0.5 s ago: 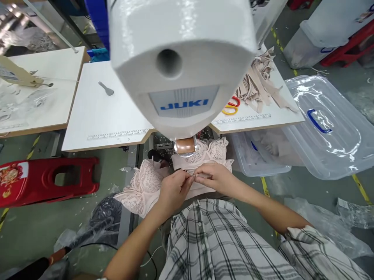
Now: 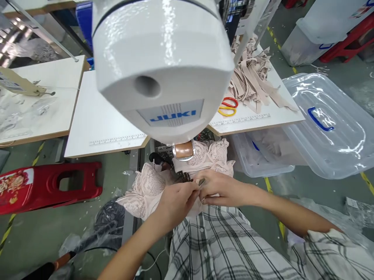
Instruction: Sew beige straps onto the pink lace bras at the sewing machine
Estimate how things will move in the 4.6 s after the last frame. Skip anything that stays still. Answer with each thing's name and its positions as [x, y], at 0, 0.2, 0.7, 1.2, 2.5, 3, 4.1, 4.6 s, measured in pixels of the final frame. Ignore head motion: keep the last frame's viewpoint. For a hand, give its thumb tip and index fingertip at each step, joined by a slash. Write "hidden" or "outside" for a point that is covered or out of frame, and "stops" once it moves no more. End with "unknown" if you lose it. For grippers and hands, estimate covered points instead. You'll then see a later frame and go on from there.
pink lace bra: [199, 185] [198, 186] [206, 189] [200, 184] [201, 178] [197, 169] [201, 162] [205, 163]
beige strap: [197, 187] [198, 185] [195, 182] [193, 183] [196, 163] [188, 150] hidden hidden
left hand: [195, 189]/[198, 191] [195, 189]/[200, 191] [189, 185]/[192, 189] [189, 176]/[191, 184] [188, 163]/[189, 168] [172, 159]/[183, 153] [177, 156]/[183, 147] [177, 156]/[185, 146]
right hand: [203, 198]/[202, 198] [202, 198]/[201, 202] [197, 192]/[200, 197] [196, 186]/[195, 193] [194, 161]/[192, 164] [188, 148]/[191, 153] unknown

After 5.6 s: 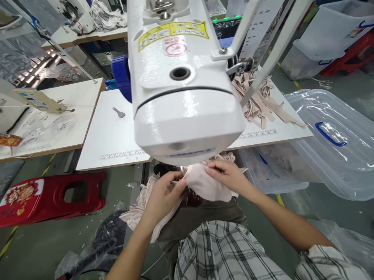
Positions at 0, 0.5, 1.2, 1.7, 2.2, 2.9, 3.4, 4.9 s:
pink lace bra: [207, 183] [176, 214] [198, 205] [202, 204] [202, 203] [212, 199] [202, 203] [206, 202]
scissors with red and yellow handles: [236, 124] [236, 124] [236, 124] [236, 124] [236, 124] [236, 124] [231, 171] [223, 191]
beige strap: hidden [171, 184] [183, 183] [187, 181] [187, 180] [187, 182] stops
left hand: [187, 179]/[187, 180] [162, 198]/[162, 205] [180, 187]/[185, 188] [186, 183]/[190, 185] [186, 182]/[190, 185] [188, 183]/[187, 193] [183, 180]/[188, 185] [182, 183]/[185, 184]
right hand: [204, 171]/[205, 175] [169, 186]/[168, 187] [186, 187]/[181, 181] [190, 183]/[189, 182] [189, 182]/[191, 181] [217, 147]/[211, 145] [233, 171]/[231, 161] [223, 190]/[219, 183]

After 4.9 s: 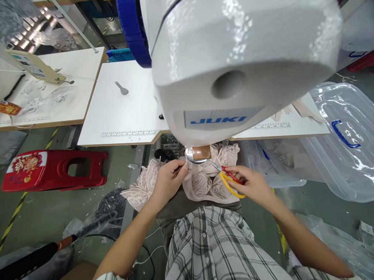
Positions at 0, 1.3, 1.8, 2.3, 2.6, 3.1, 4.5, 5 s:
pink lace bra: [209, 187] [222, 167] [219, 162] [216, 162] [215, 162] [218, 161] [212, 188] [216, 200]
scissors with red and yellow handles: [229, 178] hidden hidden [248, 112] stops
beige strap: [189, 166] hidden hidden hidden hidden hidden [226, 192] [182, 181]
left hand: [186, 166]/[189, 168] [202, 159]/[202, 154] [199, 154]/[197, 150] [194, 155]/[192, 153] [191, 156]/[191, 153] [196, 155]/[196, 152] [204, 183]/[205, 181] [184, 193]/[176, 205]
right hand: [227, 178]/[223, 170] [208, 132]/[209, 133] unknown

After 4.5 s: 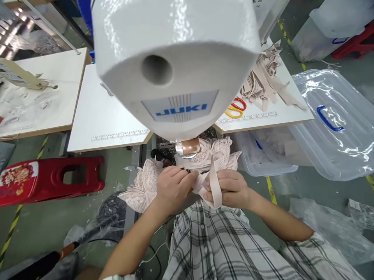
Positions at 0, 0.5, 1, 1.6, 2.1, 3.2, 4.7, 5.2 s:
pink lace bra: [202, 180] [208, 192] [220, 201] [213, 188] [201, 198] [208, 190] [196, 178] [198, 178]
beige strap: [214, 183] [174, 176] hidden hidden hidden hidden hidden hidden
beige strap: hidden hidden hidden [238, 109] [205, 162] [207, 168] hidden hidden
left hand: [193, 176]/[195, 174] [175, 188]/[169, 201] [232, 199]/[217, 200] [208, 169]/[204, 176] [203, 175]/[199, 182] [204, 178]/[199, 185] [186, 149]/[192, 144] [185, 151]/[191, 144]

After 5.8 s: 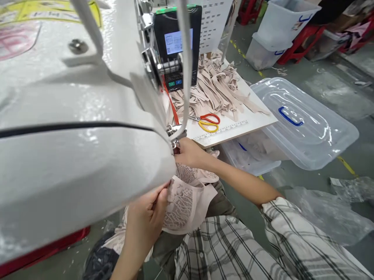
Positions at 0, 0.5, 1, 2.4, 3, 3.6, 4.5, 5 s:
pink lace bra: [187, 202] [191, 199] [194, 195] [197, 190] [185, 190] [185, 194] [207, 210] [198, 221]
beige strap: hidden hidden hidden hidden hidden [183, 167] [185, 192] [106, 232]
left hand: [165, 190]/[171, 182] [165, 193]/[171, 184] [166, 195]/[169, 183] [181, 188]/[180, 173] [154, 186]/[155, 179] [168, 186]/[153, 180] [170, 204]/[177, 200] [91, 220]/[92, 232]

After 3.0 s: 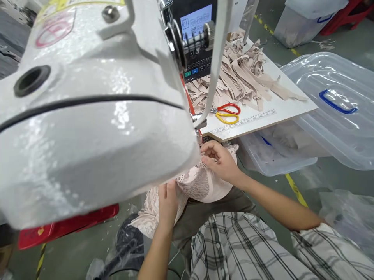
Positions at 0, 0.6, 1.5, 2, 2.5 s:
pink lace bra: [202, 182] [202, 186] [226, 203] [216, 213] [210, 197]
beige strap: hidden [200, 160] [202, 184] [133, 213] [122, 197]
left hand: [172, 177]/[173, 170] [185, 177]/[171, 171] [187, 194]/[194, 191] [120, 202]/[121, 211] [102, 189]/[102, 200]
right hand: [200, 157]/[200, 152] [196, 172]/[199, 165] [207, 183]/[207, 187] [225, 200]/[226, 203] [236, 183]/[236, 185]

